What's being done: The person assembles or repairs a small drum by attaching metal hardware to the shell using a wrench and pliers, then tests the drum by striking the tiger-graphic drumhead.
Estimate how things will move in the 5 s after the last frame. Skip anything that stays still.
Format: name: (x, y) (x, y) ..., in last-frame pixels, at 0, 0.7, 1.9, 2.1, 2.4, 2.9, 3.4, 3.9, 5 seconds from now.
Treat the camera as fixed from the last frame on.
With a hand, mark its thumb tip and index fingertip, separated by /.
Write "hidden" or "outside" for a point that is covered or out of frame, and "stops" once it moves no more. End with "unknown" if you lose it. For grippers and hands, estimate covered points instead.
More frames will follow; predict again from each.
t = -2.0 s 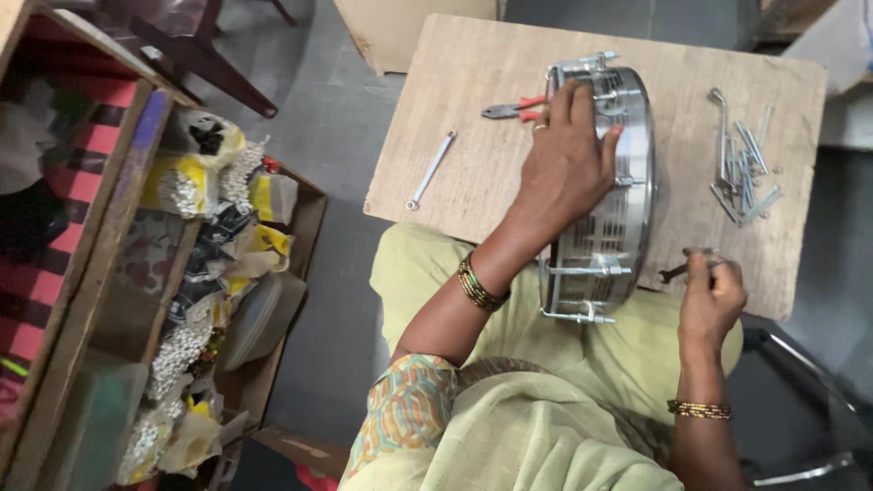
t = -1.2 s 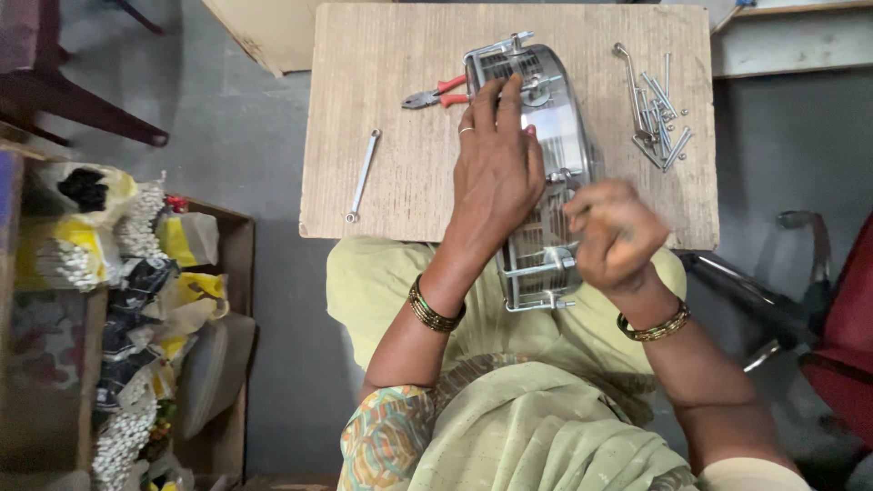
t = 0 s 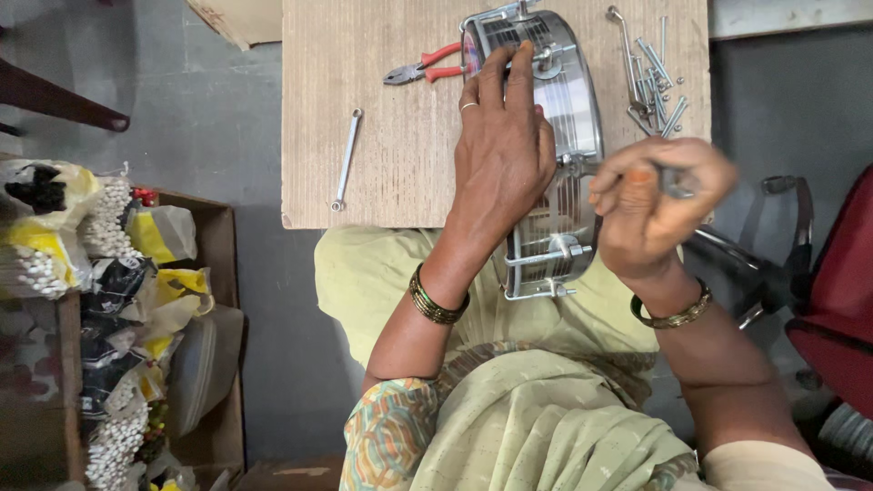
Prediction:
steel drum with tiger-graphic head: (543, 153) (540, 150) (539, 152) (540, 154) (535, 155) (543, 177) (556, 188) (543, 173) (522, 147)
silver open-ended wrench: (634, 173) (592, 159) (583, 148) (583, 146) (584, 157) (662, 157) (618, 158) (608, 121) hidden
left hand: (535, 115)/(523, 42) (537, 117)/(525, 43) (533, 117)/(523, 45) (533, 116)/(523, 45) (525, 118)/(514, 46) (549, 127)/(529, 57) (551, 107)/(534, 38) outside outside
right hand: (639, 174)/(665, 153) (625, 124)/(626, 112) (606, 106)/(605, 93) (603, 100)/(600, 81) (602, 107)/(599, 88) (676, 138)/(690, 122) (626, 152)/(640, 120) (629, 98)/(604, 134) (393, 156)/(398, 159)

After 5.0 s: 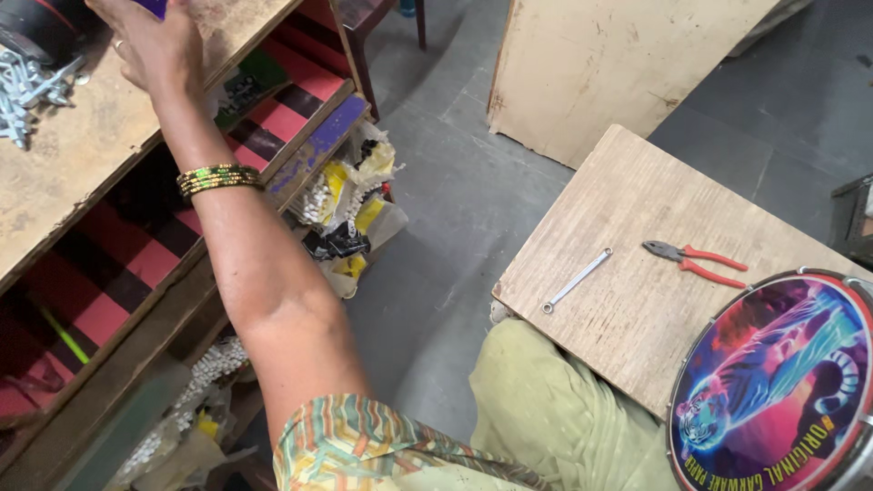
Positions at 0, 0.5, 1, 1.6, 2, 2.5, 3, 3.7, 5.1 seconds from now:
steel drum with tiger-graphic head: (791, 396) (798, 415) (844, 441) outside outside outside outside outside outside
right hand: (644, 305)/(644, 309) (646, 302)/(652, 300) outside outside outside outside outside outside outside

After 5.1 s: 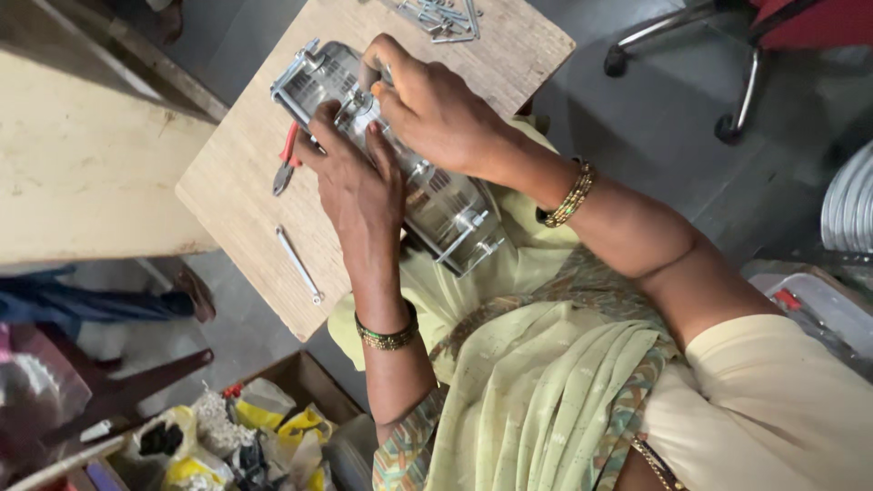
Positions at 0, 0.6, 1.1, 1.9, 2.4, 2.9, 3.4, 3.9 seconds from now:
steel drum with tiger-graphic head: (393, 161) (389, 177) (389, 207) (390, 203) (397, 197) (411, 191) (404, 190) (408, 200)
silver open-ended wrench: (393, 109) (448, 136) (486, 169) (479, 163) (473, 179) (439, 106) (471, 169) (418, 131)
left hand: (371, 126)/(329, 102) (389, 201)/(365, 172) (415, 228)/(384, 196) (412, 231)/(384, 201) (416, 231)/(396, 197) (434, 228)/(414, 190) (422, 228)/(407, 191) (418, 215)/(370, 190)
right hand: (381, 93)/(378, 80) (446, 127)/(444, 108) (489, 164)/(497, 140) (441, 118)/(436, 116) (475, 178)/(479, 144) (412, 71)/(407, 65) (460, 155)/(458, 135) (388, 106)/(373, 102)

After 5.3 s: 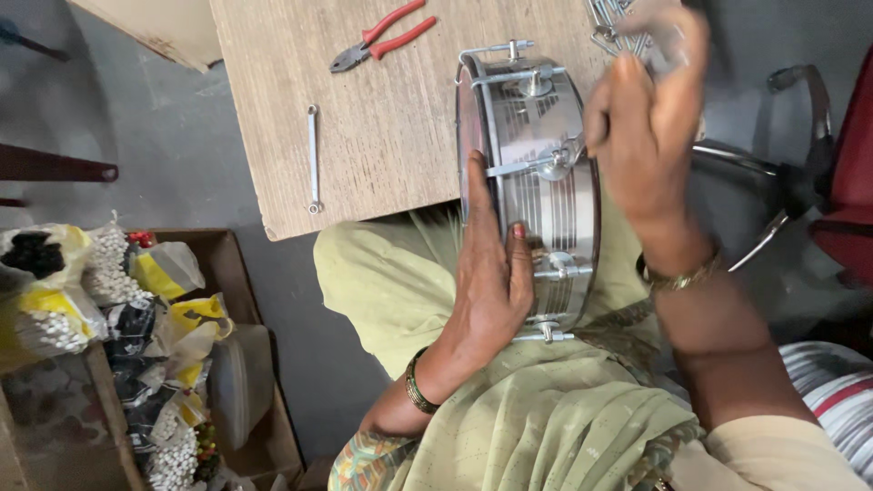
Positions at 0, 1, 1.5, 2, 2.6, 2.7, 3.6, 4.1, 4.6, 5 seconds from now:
steel drum with tiger-graphic head: (532, 191) (532, 187) (525, 185) (532, 185) (521, 188) (520, 197) (519, 171) (493, 157) (482, 140) (456, 183)
silver open-ended wrench: (621, 95) (582, 79) (606, 129) (564, 76) (612, 177) (596, 193) hidden hidden hidden hidden
left hand: (509, 228)/(466, 159) (515, 210)/(472, 154) (508, 210)/(466, 150) (511, 210)/(472, 150) (490, 200)/(445, 144) (502, 194)/(446, 133) (492, 81)/(448, 41) (445, 157)/(377, 105) (438, 198)/(398, 156) (451, 199)/(440, 182)
right hand: (620, 79)/(628, 53) (574, 32)/(568, 18) (613, 92)/(617, 62) (540, 29)/(530, 27) (629, 141)/(606, 136) (599, 169)/(581, 162) (520, 197)/(507, 197) (522, 148)/(507, 145) (505, 109)/(489, 106) (568, 107)/(560, 103)

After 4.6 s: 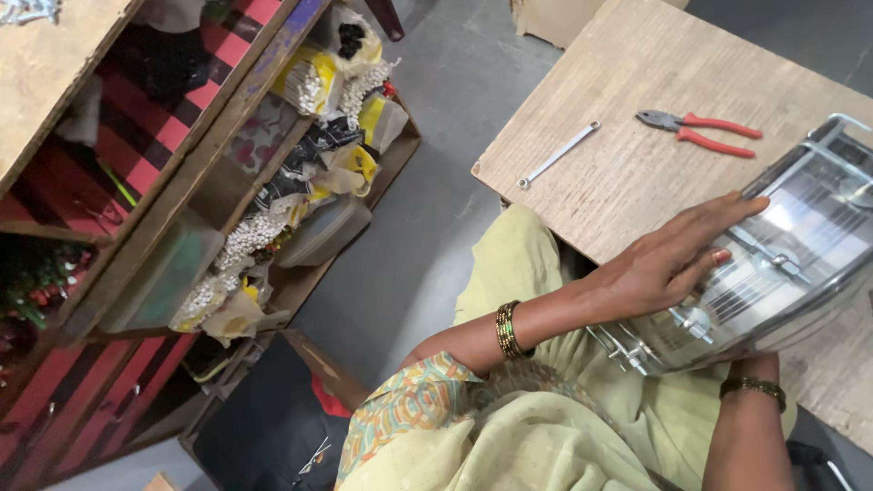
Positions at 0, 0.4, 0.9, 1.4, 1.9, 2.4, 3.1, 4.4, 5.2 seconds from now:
steel drum with tiger-graphic head: (750, 259) (763, 268) (783, 282) (818, 303) (824, 300) (811, 291) (808, 309) (844, 365) (814, 326)
silver open-ended wrench: hidden hidden outside outside (835, 428) outside outside outside outside
left hand: (731, 262)/(757, 207) (740, 274)/(750, 255) (751, 301)/(775, 284) (761, 318)/(782, 308) (772, 336)/(798, 329) (779, 298)/(798, 294) (774, 336)/(792, 325) (848, 376)/outside (818, 295)/(844, 282)
right hand: (760, 258)/(743, 242) (801, 310)/(793, 300) outside outside (829, 427)/(855, 440) outside outside outside outside

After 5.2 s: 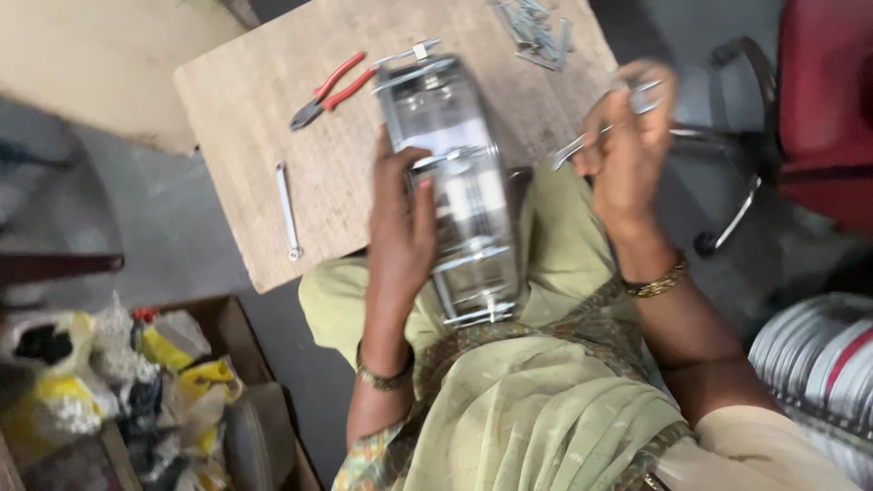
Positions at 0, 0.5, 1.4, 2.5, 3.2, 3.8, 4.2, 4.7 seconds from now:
steel drum with tiger-graphic head: (450, 188) (441, 185) (509, 142) (422, 175) (414, 169) (403, 172) (409, 169) (402, 161)
silver open-ended wrench: (607, 127) (536, 213) hidden hidden hidden hidden hidden hidden
left hand: (424, 175)/(422, 150) (407, 158)/(402, 123) (613, 81)/(592, 44) (459, 212)/(425, 167) (395, 164)/(361, 135) (393, 264)/(362, 238) (478, 261)/(440, 208) (467, 245)/(434, 196)
right hand: (613, 91)/(613, 81) (531, 215)/(530, 202) (580, 222)/(575, 208) (493, 235)/(486, 231) (491, 229)/(483, 228) (482, 228)/(475, 222) (480, 212)/(470, 209) (469, 203)/(459, 196)

